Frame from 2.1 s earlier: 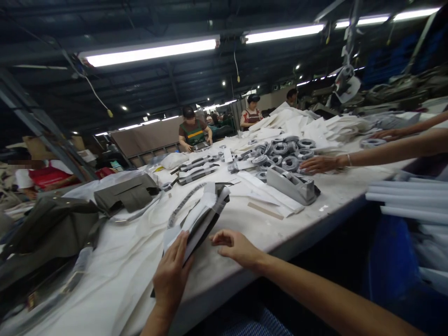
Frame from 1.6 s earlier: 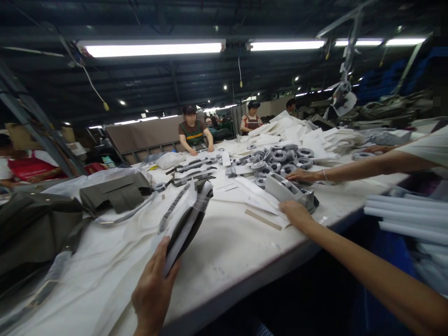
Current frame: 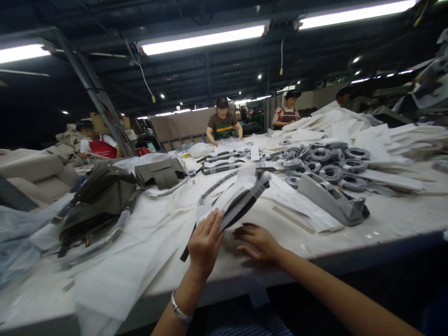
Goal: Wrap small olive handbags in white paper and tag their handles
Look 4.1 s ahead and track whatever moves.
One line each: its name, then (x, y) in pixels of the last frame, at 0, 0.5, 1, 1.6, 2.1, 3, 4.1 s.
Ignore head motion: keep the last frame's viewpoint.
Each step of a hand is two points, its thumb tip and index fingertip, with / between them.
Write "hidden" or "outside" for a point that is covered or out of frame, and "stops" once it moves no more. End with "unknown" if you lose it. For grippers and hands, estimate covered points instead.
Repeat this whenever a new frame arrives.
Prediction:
small olive handbag: (234, 203) (256, 232) (261, 231) stops
white paper strip: (253, 266) (234, 221) (233, 222) (230, 216) (230, 229) (235, 240) (235, 239)
left hand: (219, 227)/(223, 211) (251, 258)/(261, 248) (256, 261)/(263, 252) (254, 261)/(262, 251) (250, 261)/(255, 249) (249, 269)/(246, 245) (243, 269)/(247, 251)
right hand: (238, 252)/(231, 239) (243, 209)/(240, 208) (224, 205)/(226, 204) (220, 191)/(220, 193) (229, 226)/(226, 226) (263, 270)/(253, 265) (247, 226)/(240, 219)

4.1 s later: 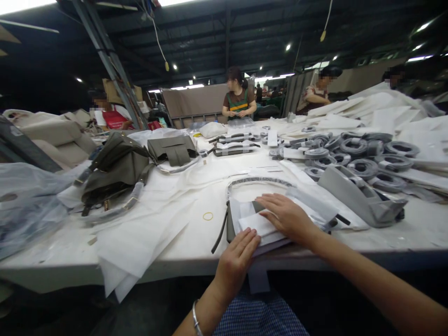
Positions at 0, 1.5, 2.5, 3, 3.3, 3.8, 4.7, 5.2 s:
white paper strip: (249, 224) (251, 229) (247, 223) (250, 225) (249, 224) (249, 225) (256, 245) (252, 224)
right hand: (262, 214)/(255, 205) (267, 274)/(259, 273) (293, 240)/(277, 221) (288, 256)/(277, 244) (264, 281)/(250, 277) (266, 274)/(254, 268) (279, 283)/(266, 284) (278, 244)/(263, 240)

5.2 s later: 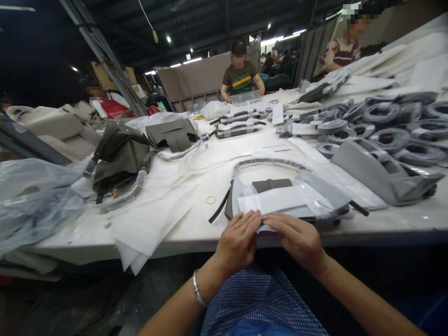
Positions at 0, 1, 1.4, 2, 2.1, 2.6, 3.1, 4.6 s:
white paper strip: (252, 207) (249, 209) (246, 202) (244, 198) (244, 198) (245, 199) (246, 197) (249, 197)
left hand: (254, 236)/(263, 217) (251, 223)/(258, 214) (247, 221)/(254, 213) (247, 221)/(252, 207) (246, 221)/(252, 207) (249, 224)/(255, 211) (249, 222)/(256, 210) (249, 223)/(260, 211)
right hand: (279, 226)/(263, 223) (275, 234)/(260, 234) (265, 214)/(253, 213) (254, 202)/(255, 206) (255, 202)/(256, 205) (254, 198)/(259, 199) (321, 176)/(317, 171) (446, 197)/(437, 206)

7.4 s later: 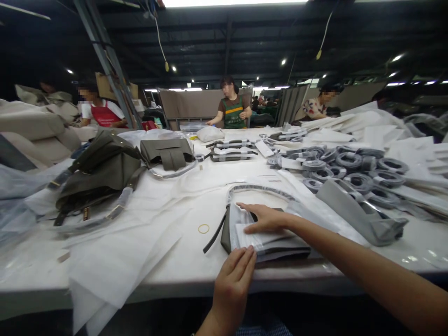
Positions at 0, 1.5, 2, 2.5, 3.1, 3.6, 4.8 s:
small olive handbag: (265, 233) (265, 212) (271, 208) (278, 203) (300, 206) stops
white paper strip: (243, 234) (241, 222) (246, 218) (254, 213) hidden hidden (285, 223)
coiled strap in plastic wrap: hidden (329, 171) (315, 175) (315, 172) (337, 190) (350, 194) (298, 176)
left hand: (250, 270)/(257, 253) (236, 228)/(222, 214) unknown
right hand: (245, 233)/(237, 204) (312, 201)/(312, 188) (305, 175)/(307, 175) (307, 172)/(310, 172) (321, 222)/(316, 207) (335, 209)/(309, 208) (296, 198)/(285, 197)

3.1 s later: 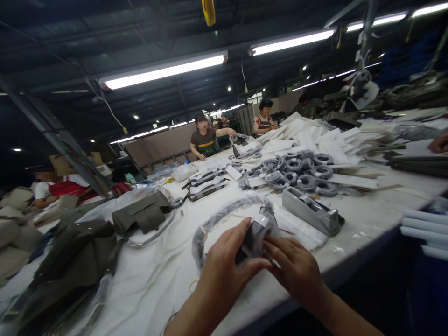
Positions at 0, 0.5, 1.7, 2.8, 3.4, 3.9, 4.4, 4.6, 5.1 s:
small olive handbag: (242, 250) (242, 250) (242, 250) (230, 265) (231, 275) (228, 275) (227, 277) (226, 278) (234, 275)
white paper strip: hidden hidden (232, 279) (223, 294) (223, 300) (223, 301) (222, 306) (221, 307) hidden
coiled strap in plastic wrap: (258, 235) (258, 243) (229, 237) (218, 230) (232, 227) (234, 227) (233, 230) (234, 230) (240, 227)
brown cardboard tag strip: (288, 254) (288, 254) (288, 254) (247, 247) (228, 235) (217, 224) (240, 246) (228, 243) (228, 237)
left hand: (262, 259)/(249, 219) (246, 277)/(247, 253) (225, 226)/(229, 233) (211, 226)/(217, 225) (225, 236)/(229, 225) (225, 237)/(204, 207) (229, 239)/(230, 234) (228, 240)/(228, 230) (230, 245)/(234, 240)
right hand: (266, 255)/(257, 246) (260, 251)/(251, 250) (236, 250)/(231, 250) (263, 247)/(256, 258) (237, 236)/(227, 247) (230, 232)/(229, 242) (238, 243)/(225, 240) (232, 243)/(222, 237) (234, 239)/(228, 234)

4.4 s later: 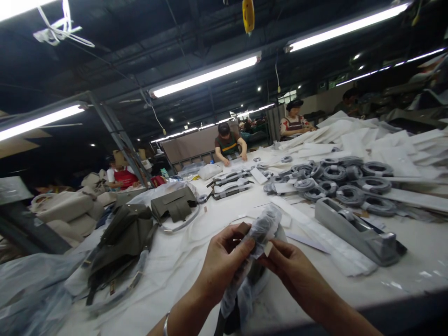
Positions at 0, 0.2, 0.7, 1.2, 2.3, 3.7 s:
small olive handbag: (250, 275) (249, 276) (257, 275) (262, 268) (259, 258) (257, 265)
white paper strip: (244, 301) (244, 302) hidden hidden (247, 285) (243, 294)
brown cardboard tag strip: (266, 248) (253, 243) (255, 238) (255, 243) (249, 237) (250, 237)
left hand: (256, 239)/(256, 235) (255, 240)/(254, 231) (257, 245)/(261, 241) (246, 259)/(251, 229) (250, 241)/(243, 233) (251, 238)/(249, 232)
right hand: (264, 245)/(250, 239) (258, 243)/(247, 236) (260, 240)/(253, 235) (253, 245)/(258, 257) (365, 215)/(370, 222) (304, 258)/(299, 261)

